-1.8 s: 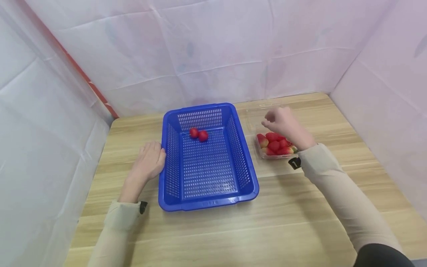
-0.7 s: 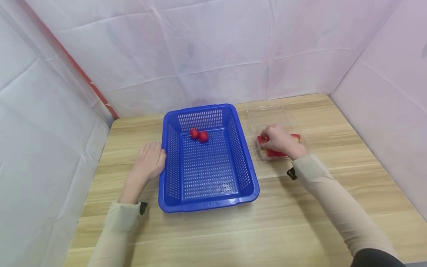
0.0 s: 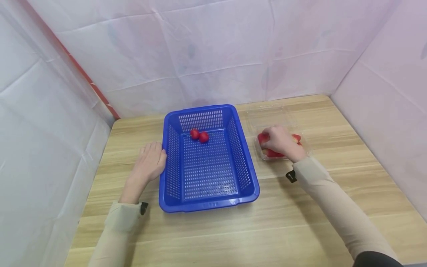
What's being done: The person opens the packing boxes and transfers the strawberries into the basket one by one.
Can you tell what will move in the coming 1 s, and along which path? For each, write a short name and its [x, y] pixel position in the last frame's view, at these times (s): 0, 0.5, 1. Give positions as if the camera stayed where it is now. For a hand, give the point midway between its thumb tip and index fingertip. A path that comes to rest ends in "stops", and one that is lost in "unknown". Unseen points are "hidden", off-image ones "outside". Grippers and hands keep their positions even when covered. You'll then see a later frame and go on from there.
pale-ended red strawberry: [263, 139] [266, 134] [264, 129]
right hand: [271, 140] [275, 135] [273, 129]

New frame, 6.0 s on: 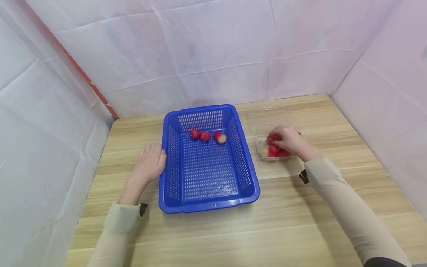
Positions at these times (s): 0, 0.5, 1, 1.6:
red strawberry: [272, 139] [272, 138] [271, 135] [249, 123]
right hand: [280, 140] [279, 139] [278, 135] [255, 123]

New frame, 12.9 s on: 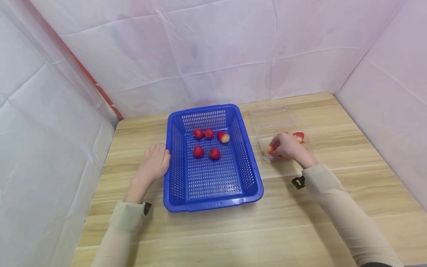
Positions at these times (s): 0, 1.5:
pale-ended red strawberry: [272, 150] [268, 130]
right hand: [280, 152] [276, 132]

